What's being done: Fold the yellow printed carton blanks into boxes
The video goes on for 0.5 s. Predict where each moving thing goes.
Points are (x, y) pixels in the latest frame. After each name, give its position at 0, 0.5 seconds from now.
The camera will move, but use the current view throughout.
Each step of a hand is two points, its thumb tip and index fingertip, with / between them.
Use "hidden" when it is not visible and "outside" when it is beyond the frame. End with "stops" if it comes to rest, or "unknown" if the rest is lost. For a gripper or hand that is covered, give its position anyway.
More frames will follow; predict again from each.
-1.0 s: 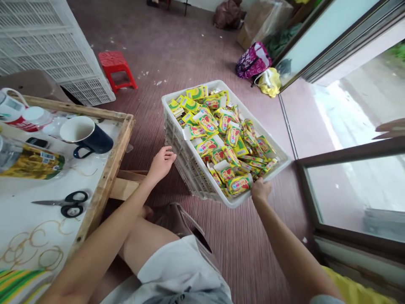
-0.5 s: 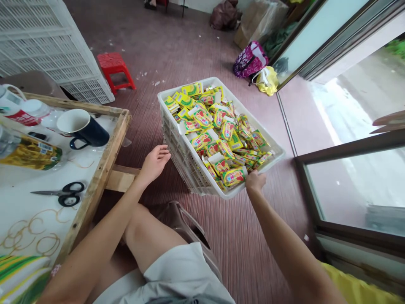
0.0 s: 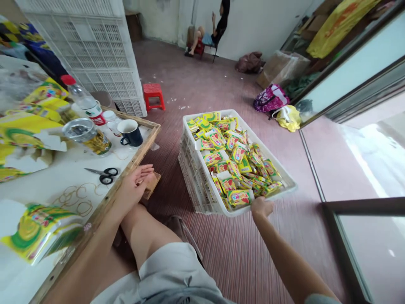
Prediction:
left hand: (154, 173)/(153, 166) (133, 201)/(133, 188)

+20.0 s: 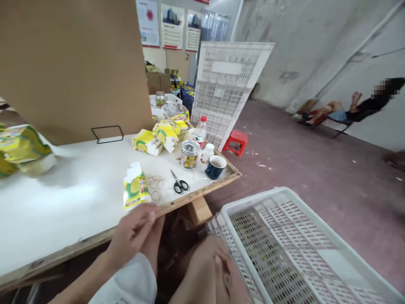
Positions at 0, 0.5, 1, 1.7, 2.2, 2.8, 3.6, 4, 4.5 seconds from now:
yellow printed carton: (135, 189) (121, 194) (105, 206) (125, 245) (123, 289) (150, 275) (146, 288) (150, 280) (154, 274)
left hand: (157, 221)/(160, 215) (119, 221)/(125, 210) (88, 243)/(91, 231) (117, 237)/(136, 247) (128, 275)/(145, 279) (156, 265)/(158, 265) (151, 283)/(164, 253) (151, 277)/(166, 248) (155, 271)/(167, 245)

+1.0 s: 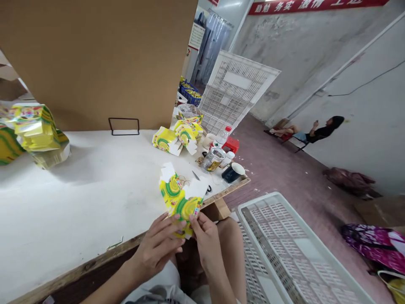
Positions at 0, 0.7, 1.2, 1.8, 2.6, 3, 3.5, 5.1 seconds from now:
yellow printed carton: (188, 209) (206, 244) (223, 281) (229, 268) (237, 279) (230, 272) (232, 267) (312, 283)
yellow printed carton: (170, 186) (170, 186) (170, 186) (170, 186) (170, 186) (170, 186) (170, 186) (218, 242)
left hand: (174, 244)/(184, 233) (195, 237)/(210, 245) (220, 269)/(225, 270) (227, 259)/(222, 258) (232, 273)/(230, 248) (229, 268)/(230, 244) (231, 263)/(229, 241) (222, 242)/(228, 234)
right hand: (190, 213)/(184, 216) (211, 246)/(210, 238) (231, 268)/(230, 257) (234, 263)/(235, 251) (250, 255)/(237, 244) (228, 255)/(226, 242) (231, 255)/(229, 237) (229, 250)/(225, 245)

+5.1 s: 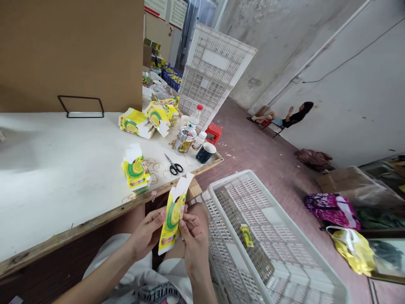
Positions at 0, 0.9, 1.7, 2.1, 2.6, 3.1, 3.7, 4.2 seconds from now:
yellow printed carton: (173, 215) (176, 231) (177, 234) (178, 233) (245, 212) (246, 223) stops
yellow printed carton: (135, 168) (135, 168) (135, 168) (135, 168) (135, 168) (169, 200) (167, 221) (175, 230)
left hand: (168, 211)/(181, 205) (174, 230)/(175, 210) (177, 231)/(184, 214) (180, 230)/(183, 211) (161, 199)/(163, 181) (151, 223)/(167, 217) (168, 219)/(177, 216) (172, 231)/(174, 212)

